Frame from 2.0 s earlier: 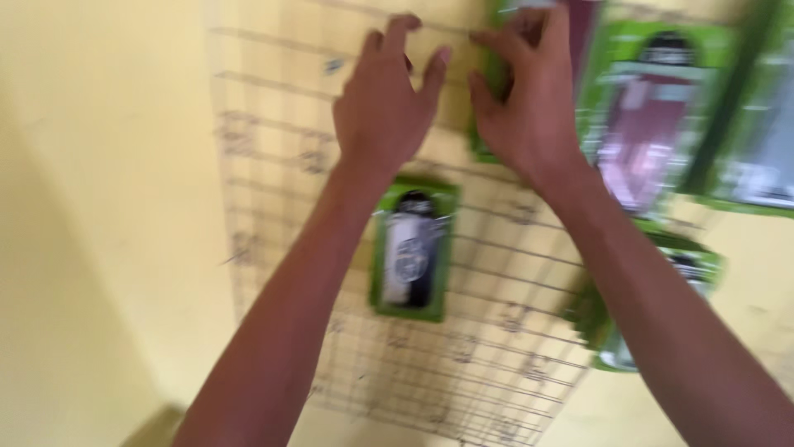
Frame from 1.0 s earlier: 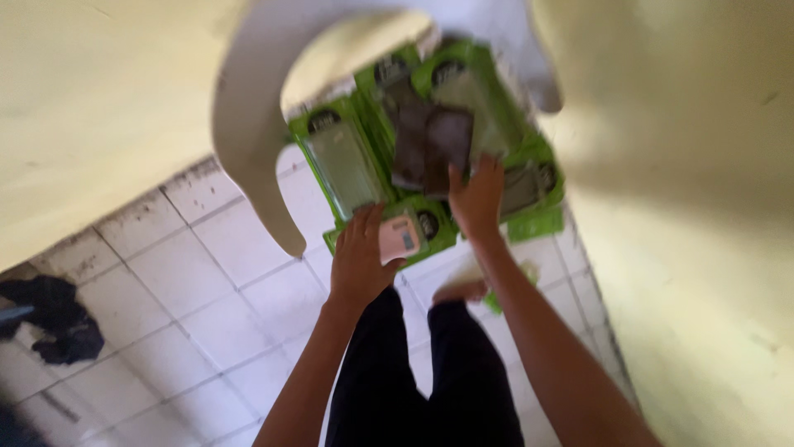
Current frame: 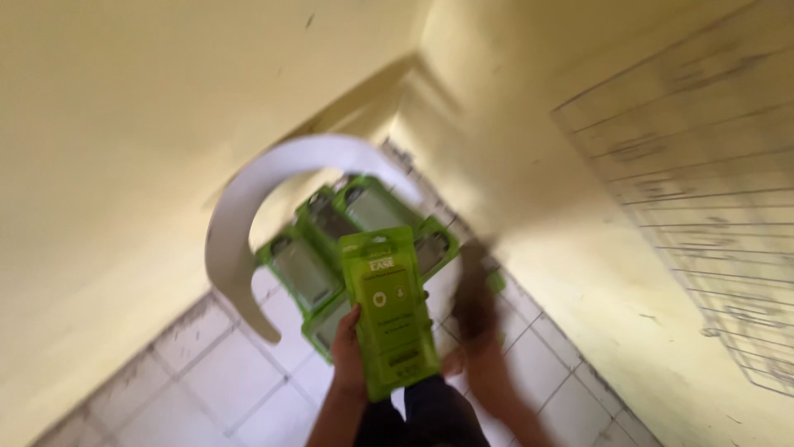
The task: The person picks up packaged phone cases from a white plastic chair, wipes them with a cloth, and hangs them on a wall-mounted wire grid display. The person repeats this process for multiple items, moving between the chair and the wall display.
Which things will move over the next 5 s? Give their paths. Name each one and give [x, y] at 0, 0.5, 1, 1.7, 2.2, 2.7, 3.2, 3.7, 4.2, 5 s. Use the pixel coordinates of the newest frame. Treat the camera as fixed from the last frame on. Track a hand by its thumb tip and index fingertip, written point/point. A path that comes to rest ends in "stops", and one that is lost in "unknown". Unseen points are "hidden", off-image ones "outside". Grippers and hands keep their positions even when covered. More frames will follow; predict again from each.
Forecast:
dark brown cloth: [473, 292] [479, 225] [409, 298] [557, 278] [454, 181] [403, 216] [380, 269] [389, 329] [379, 296] hidden
pink phone case in green package: [390, 310] [458, 374] [422, 248] [422, 255] [426, 296] [402, 277] [379, 221] [283, 261] [327, 390] [657, 350]
left hand: [357, 311]/[395, 294] [424, 315]/[452, 301] [371, 230]/[423, 223] [378, 234]/[409, 224] [375, 254]/[415, 251] [357, 238]/[387, 213] [315, 198]/[358, 194] [226, 246]/[262, 224] [318, 350]/[332, 344] [618, 322]/[604, 260]
right hand: [459, 323]/[470, 288] [455, 263]/[479, 199] [386, 371]/[390, 289] [556, 296]/[565, 257] [487, 185]/[460, 196] [377, 275]/[368, 204] [358, 349]/[343, 285] [403, 316]/[401, 305] [388, 291]/[396, 276] [637, 376]/[677, 332]

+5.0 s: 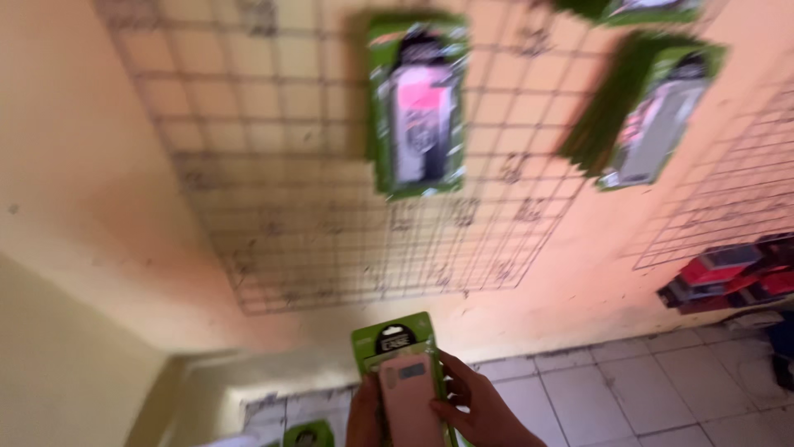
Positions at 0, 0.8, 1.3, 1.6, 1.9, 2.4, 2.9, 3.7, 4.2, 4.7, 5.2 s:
dark brown cloth: hidden hidden hidden hidden hidden outside outside outside [425, 427] [422, 446] [347, 443]
pink phone case in green package: [404, 391] outside outside outside outside hidden hidden hidden hidden hidden hidden
left hand: [391, 388]/[364, 353] outside outside outside outside [297, 147]/[268, 121] outside outside outside/[323, 444] outside outside
right hand: [434, 406]/[433, 351] outside outside outside outside [346, 154]/[346, 80] outside/[296, 431] outside [429, 414]/[420, 408] [430, 434]/[421, 426] outside/[332, 438]

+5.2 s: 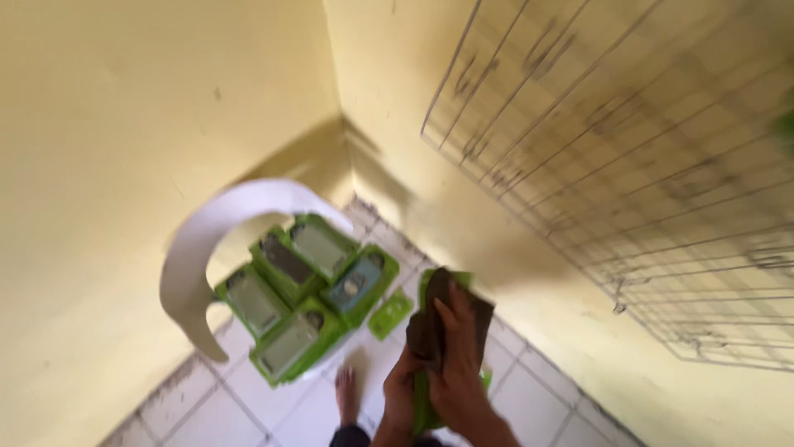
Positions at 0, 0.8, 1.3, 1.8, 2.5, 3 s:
dark brown cloth: [447, 320] [519, 292] [436, 323] [502, 374] [492, 294] [418, 322]
black phone case in green package: [437, 354] [494, 401] [429, 303] [496, 286] [505, 363] [412, 309]
left hand: [415, 361]/[421, 316] [430, 326]/[464, 307] [371, 283]/[403, 256] [451, 288]/[415, 245] [394, 297]/[428, 254] [332, 288]/[381, 254]
right hand: [429, 356]/[440, 305] [468, 317]/[493, 254] [407, 379]/[407, 310] [501, 349]/[500, 323] [429, 358]/[462, 267] [384, 399]/[379, 324]

